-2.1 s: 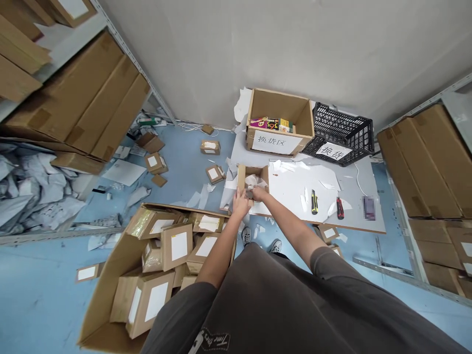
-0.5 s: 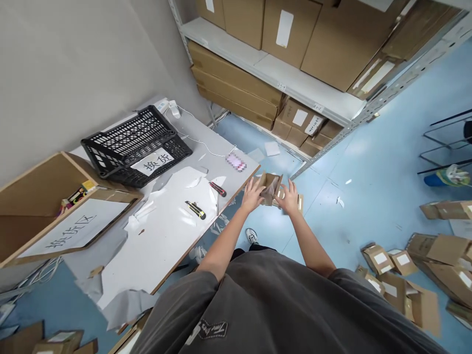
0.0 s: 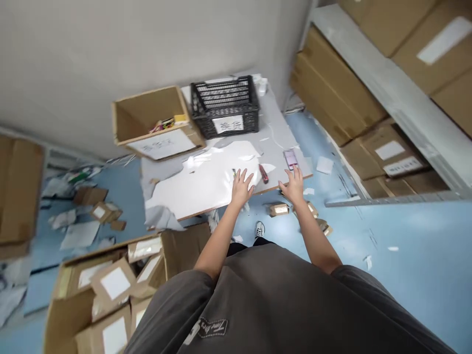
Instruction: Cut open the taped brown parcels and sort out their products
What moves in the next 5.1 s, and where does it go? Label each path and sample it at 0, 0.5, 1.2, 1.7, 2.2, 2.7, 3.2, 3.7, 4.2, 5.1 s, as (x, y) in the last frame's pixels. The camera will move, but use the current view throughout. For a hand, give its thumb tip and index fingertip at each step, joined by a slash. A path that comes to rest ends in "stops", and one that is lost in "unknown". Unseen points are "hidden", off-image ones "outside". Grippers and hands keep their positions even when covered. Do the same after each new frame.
taped brown parcel with white label: (150, 270) (150, 270) (150, 270) (155, 275) (152, 284) (136, 287) (163, 216) (206, 188) (203, 189) (199, 190)
left hand: (252, 186)/(252, 175) (145, 264)/(133, 257) (150, 291)/(133, 290) (163, 291)/(149, 285) (165, 291)/(146, 292) (146, 299)/(121, 296) (167, 235)/(150, 218) (204, 202)/(200, 185) (199, 203)/(191, 191) (195, 200)/(191, 187)
right hand: (279, 181)/(283, 171) (163, 230)/(154, 219) (144, 281)/(127, 278) (174, 269)/(155, 265) (170, 279)/(147, 273) (154, 283)/(133, 275) (179, 223)/(165, 207) (212, 197)/(208, 182) (216, 196)/(215, 184) (210, 197)/(207, 184)

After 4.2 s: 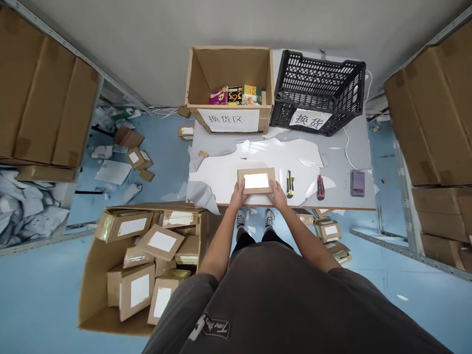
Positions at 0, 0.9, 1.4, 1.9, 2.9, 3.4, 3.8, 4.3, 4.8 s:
left hand: (248, 195)/(244, 179) (248, 192)/(247, 177) (247, 177)/(242, 167) (251, 191)/(252, 178) (245, 183)/(245, 176) (246, 187)/(242, 177) (250, 195)/(247, 183) (244, 191)/(243, 186) (251, 204)/(251, 191)
right hand: (268, 194)/(270, 180) (263, 194)/(265, 179) (273, 176)/(277, 166) (272, 193)/(270, 179) (273, 185)/(271, 178) (272, 186)/(271, 176) (274, 191)/(273, 177) (264, 183)/(262, 173) (257, 187)/(253, 174)

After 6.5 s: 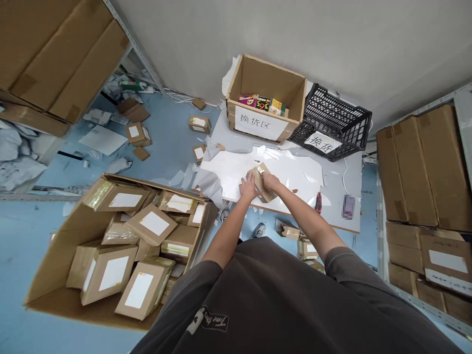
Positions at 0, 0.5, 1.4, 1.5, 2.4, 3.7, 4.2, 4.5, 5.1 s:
taped brown parcel with white label: (263, 183) (266, 183) (260, 184) (260, 184) (259, 184) (256, 188) (256, 189) (257, 189) (253, 183)
yellow and black utility knife: (262, 174) (280, 197) (289, 209) (288, 206) (291, 208) (288, 201) (287, 194) (295, 199) (277, 178)
left hand: (264, 193)/(255, 174) (265, 192)/(255, 173) (264, 197)/(270, 191) (263, 197)/(271, 191) (260, 199)/(270, 190) (266, 192)/(268, 185) (266, 191)/(268, 185) (268, 191)/(268, 185) (248, 187)/(243, 177)
right hand: (261, 186)/(262, 176) (282, 207)/(278, 199) (281, 203)/(278, 204) (280, 201)/(277, 202) (279, 200)/(279, 205) (280, 201)/(279, 198) (280, 195)/(279, 191) (287, 199)/(287, 197) (265, 176)/(269, 177)

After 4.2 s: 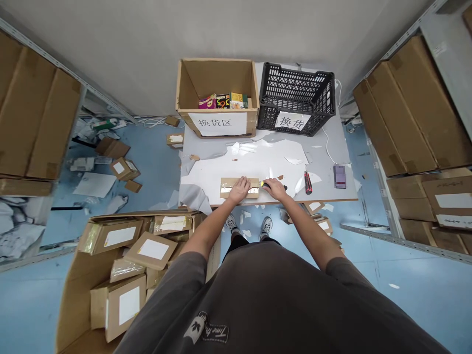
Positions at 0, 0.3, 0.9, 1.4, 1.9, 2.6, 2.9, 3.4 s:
taped brown parcel with white label: (240, 188) (240, 188) (234, 184) (234, 180) (225, 185) stops
yellow and black utility knife: (268, 185) (276, 187) (254, 172) (250, 181) (260, 188) (254, 185) (257, 189) (260, 200)
left hand: (250, 187)/(251, 181) (251, 187)/(251, 181) (230, 189)/(223, 181) (231, 199)/(240, 193) (238, 196)/(235, 184) (236, 198)/(238, 184) (236, 198)/(238, 182) (236, 190)/(238, 180)
right hand: (265, 187)/(264, 183) (272, 189)/(273, 187) (244, 173)/(249, 173) (242, 186)/(248, 184) (250, 179)/(254, 183) (250, 188)/(251, 189) (246, 190)/(252, 191) (251, 198)/(256, 199)

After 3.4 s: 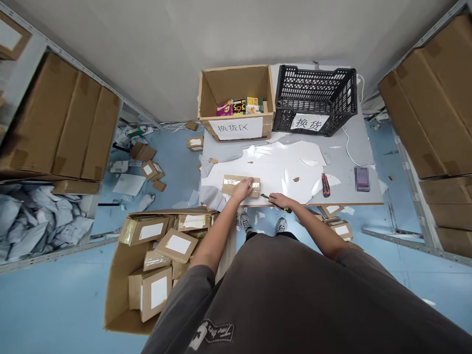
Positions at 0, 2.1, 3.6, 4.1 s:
yellow and black utility knife: (275, 202) (290, 184) (260, 189) (257, 185)
right hand: (266, 199)/(271, 201) (290, 175)/(291, 182) (253, 183)/(258, 183) (253, 176)/(255, 179)

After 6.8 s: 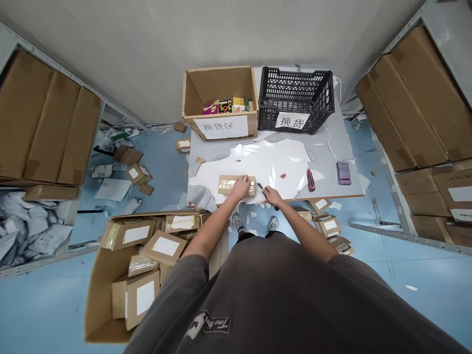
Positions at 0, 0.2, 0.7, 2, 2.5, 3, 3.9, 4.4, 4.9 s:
taped brown parcel with white label: (237, 186) (236, 185) (237, 185) (237, 184) (237, 186) (238, 187) (239, 188) (232, 183) (225, 182)
yellow and black utility knife: (268, 196) (265, 191) (266, 191) (267, 189) (266, 188) (266, 186) (261, 201) (242, 166) hidden
left hand: (248, 195)/(251, 184) (247, 196)/(251, 184) (248, 196)/(252, 181) (245, 185)/(249, 179) (245, 187)/(248, 180) (244, 188)/(249, 180) (234, 183)/(236, 176) (231, 193)/(223, 191) (231, 198)/(235, 191)
right hand: (263, 189)/(263, 194) (260, 188)/(261, 193) (259, 188)/(261, 192) (260, 191)/(261, 190) (260, 189)/(261, 187) (261, 187)/(261, 185) (254, 189)/(259, 195) (235, 169)/(240, 167) unknown

